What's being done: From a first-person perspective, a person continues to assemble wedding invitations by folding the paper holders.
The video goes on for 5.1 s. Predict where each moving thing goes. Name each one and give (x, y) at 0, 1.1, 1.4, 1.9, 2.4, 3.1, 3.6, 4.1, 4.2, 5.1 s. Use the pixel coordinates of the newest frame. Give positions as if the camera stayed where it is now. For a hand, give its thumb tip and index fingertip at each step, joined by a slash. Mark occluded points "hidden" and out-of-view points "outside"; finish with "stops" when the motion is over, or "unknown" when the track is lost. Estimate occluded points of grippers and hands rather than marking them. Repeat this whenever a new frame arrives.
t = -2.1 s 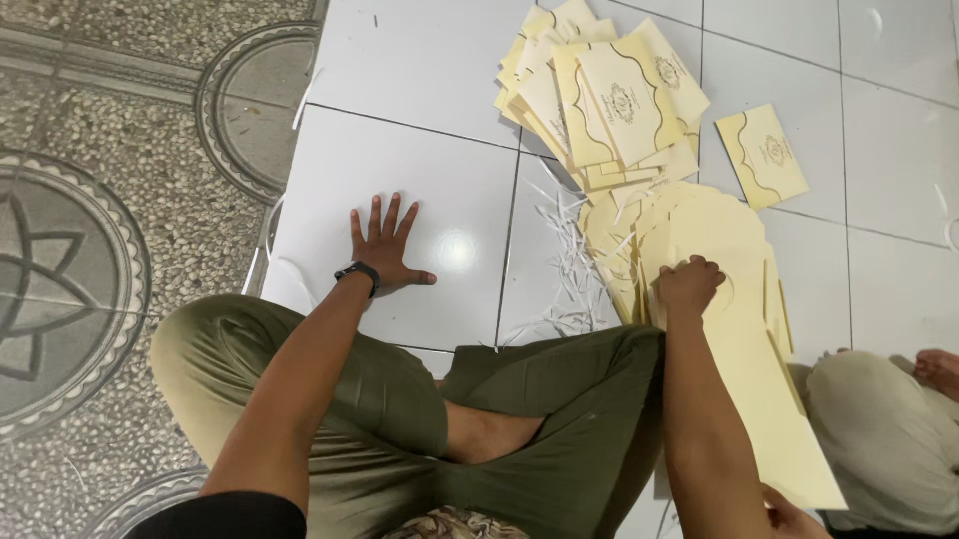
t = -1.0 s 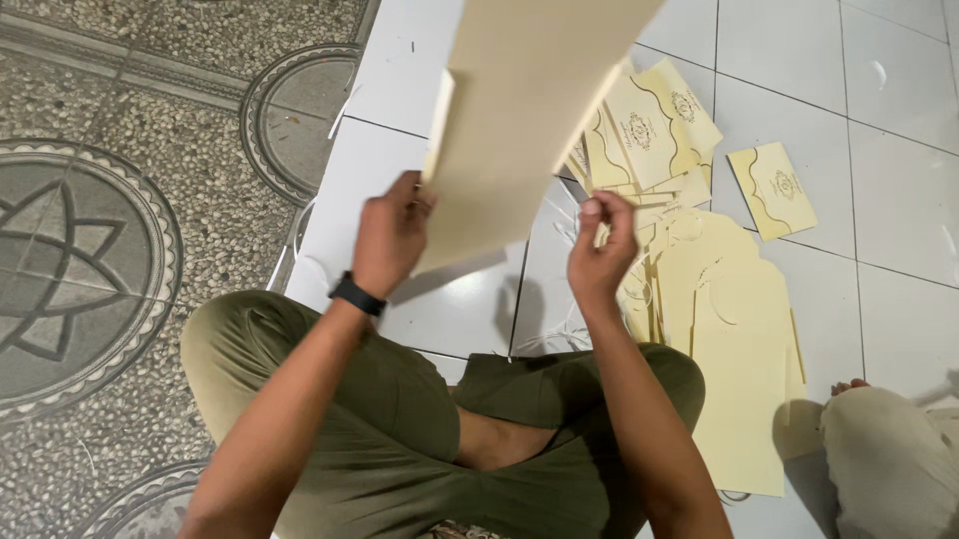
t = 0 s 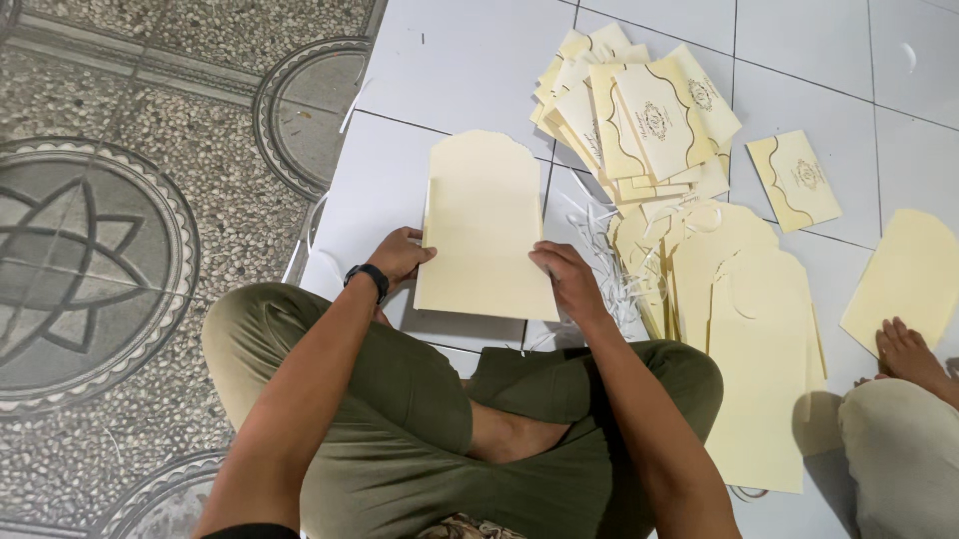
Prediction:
cream paper invitation holder: (484, 225) (496, 209) (493, 209) (493, 209) (493, 210) (494, 208) (495, 207) (450, 204) (420, 231) (435, 238)
left hand: (437, 249)/(423, 240) (446, 257)/(438, 259) (451, 258)/(431, 226) (450, 269)/(451, 230) (446, 271)/(444, 227) (437, 263)/(448, 227) (463, 271)/(463, 228) (455, 301)/(445, 245) (453, 298)/(453, 260) (458, 266)/(459, 264)
right hand: (539, 269)/(529, 252) (534, 268)/(544, 260) (532, 269)/(560, 230) (533, 269)/(536, 239) (532, 273)/(539, 243) (529, 270)/(523, 241) (502, 272)/(522, 237) (534, 266)/(528, 248) (499, 290)/(489, 267) (478, 278)/(474, 268)

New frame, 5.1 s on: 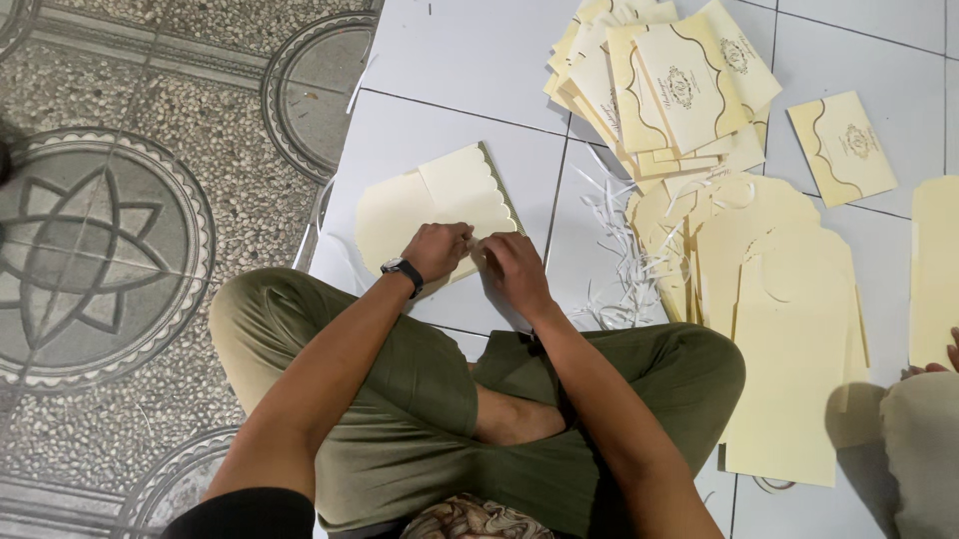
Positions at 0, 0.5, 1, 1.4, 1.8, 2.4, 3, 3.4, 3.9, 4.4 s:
white tape backing strip: hidden hidden hidden hidden (485, 250) (616, 260) hidden hidden hidden hidden
left hand: (466, 243)/(468, 241) (470, 245)/(476, 243) (467, 249)/(475, 248) (469, 250)/(476, 248) (471, 249)/(478, 249) (469, 244)/(474, 244) (471, 244)/(474, 245) (471, 247)/(474, 247) (467, 259)/(474, 255) (464, 269)/(471, 268)
right hand: (485, 255)/(480, 245) (483, 247)/(481, 242) (482, 251)/(482, 245) (480, 252)/(482, 248) (486, 252)/(489, 250) (649, 238)/(644, 245) (510, 268)/(508, 243) (480, 274)/(504, 245) (456, 280)/(503, 240) (471, 296)/(494, 250)

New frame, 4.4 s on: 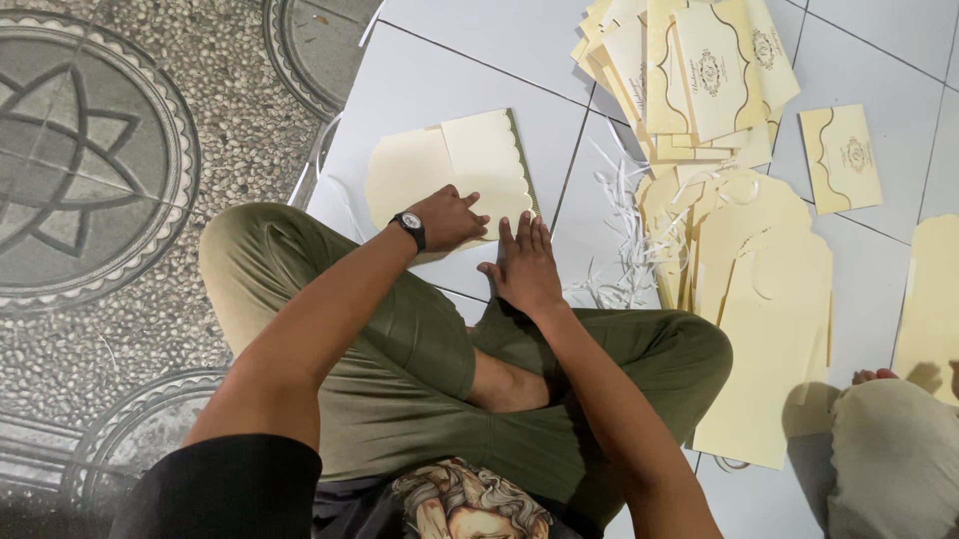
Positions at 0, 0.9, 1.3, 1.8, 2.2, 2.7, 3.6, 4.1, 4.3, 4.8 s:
cream paper invitation holder: (450, 177) (421, 194) (467, 182) (471, 186) stops
left hand: (471, 236)/(477, 236) (493, 217)/(485, 184) (477, 249)/(511, 228) (501, 238)/(510, 208) (498, 238)/(510, 210) (499, 239)/(508, 214) (508, 213)/(507, 209) stops
right hand: (477, 265)/(505, 220) (458, 299)/(450, 259) (538, 221)/(554, 201) (521, 213)/(527, 198) (523, 205)/(526, 180) (524, 205)/(523, 179) (532, 218)/(537, 183) (527, 216)/(543, 170) (527, 215)/(538, 171) (558, 239)/(547, 219)

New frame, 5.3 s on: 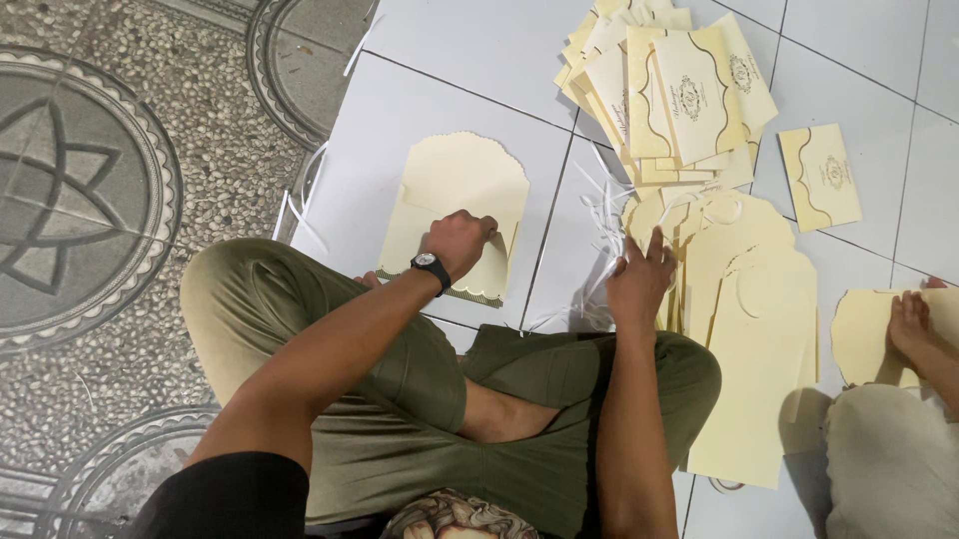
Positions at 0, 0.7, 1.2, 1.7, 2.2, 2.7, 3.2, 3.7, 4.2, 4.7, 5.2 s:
cream paper invitation holder: (454, 214) (454, 214) (456, 214) (457, 214) (458, 220) (483, 231) (453, 246) (457, 253) (456, 243) (461, 252) (540, 192)
left hand: (487, 238)/(486, 236) (490, 238)/(491, 237) (488, 249)/(494, 236) (477, 296)/(496, 240) (475, 308)/(490, 235) (479, 297)/(491, 227) (482, 277)/(475, 217) (474, 227)/(484, 188) (473, 234)/(471, 192) (438, 207)/(426, 189) (559, 287)/(563, 287)
right hand: (622, 264)/(628, 242) (487, 293)/(510, 241) (484, 303)/(512, 239) (489, 277)/(535, 223) (508, 238)/(540, 213) (538, 231)/(575, 210) (504, 256)/(508, 239) (475, 291)/(470, 248) (502, 286)/(511, 251) (514, 274)/(532, 239) (578, 244)/(583, 228)

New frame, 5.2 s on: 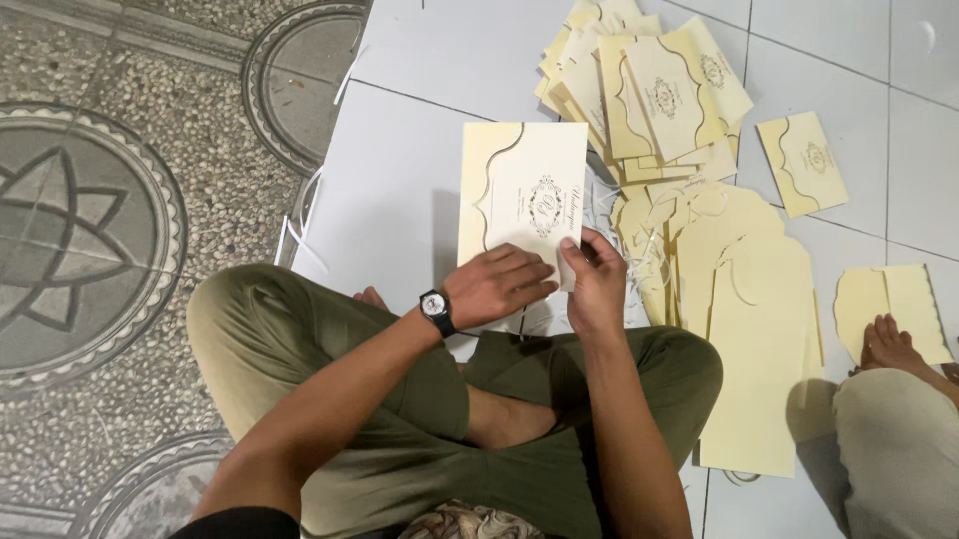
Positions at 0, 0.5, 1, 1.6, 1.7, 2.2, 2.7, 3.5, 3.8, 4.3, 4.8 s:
cream paper invitation holder: (523, 196) (659, 92) (655, 103) stops
cream paper invitation holder: (757, 353) (757, 353) (757, 353) (769, 353) (769, 354) (690, 258) (519, 156) (483, 202) (491, 196) (490, 190) (495, 187)
left hand: (549, 285)/(553, 284) (500, 314)/(507, 241) (504, 313)/(507, 243) (504, 313)/(506, 244) (504, 314)/(506, 244) (540, 264)/(545, 206) (449, 192)/(453, 166) (400, 250)/(427, 231) (420, 238)/(432, 222) (431, 251)/(430, 245) (439, 243)/(431, 213)
right hand: (565, 244)/(570, 229) (760, 103)/(779, 104) (681, 295)/(681, 300) (723, 327)/(726, 318) (724, 331)/(731, 314) (705, 198)/(749, 153) (582, 186)/(554, 165) (539, 265)/(527, 249) (542, 255)/(537, 246) (537, 250)/(544, 238) (533, 247)/(556, 219)

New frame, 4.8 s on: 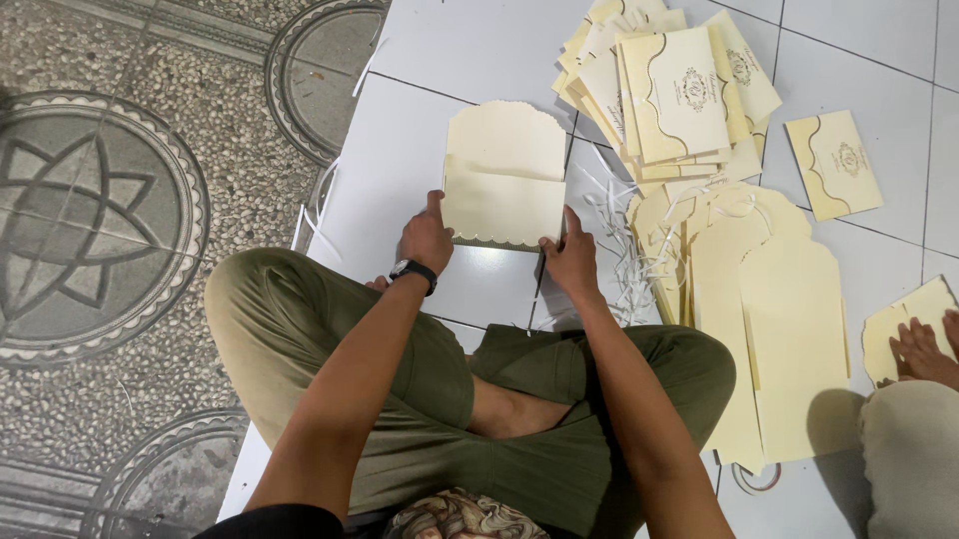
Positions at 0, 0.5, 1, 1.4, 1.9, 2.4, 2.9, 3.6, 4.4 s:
left hand: (448, 232)/(441, 202) (446, 236)/(453, 211) (451, 225)/(442, 185) (447, 217)/(451, 188) (446, 218)/(453, 181) (444, 218)/(450, 175) (443, 221)/(449, 176) (442, 220)/(455, 193) (472, 231)/(457, 186)
right hand: (543, 239)/(567, 212) (543, 238)/(543, 213) (542, 241)/(545, 214) (544, 242)/(545, 215) (540, 242)/(549, 212) (541, 217)/(574, 187) (553, 212)/(564, 196) (548, 213)/(557, 190) (531, 240)/(541, 211)

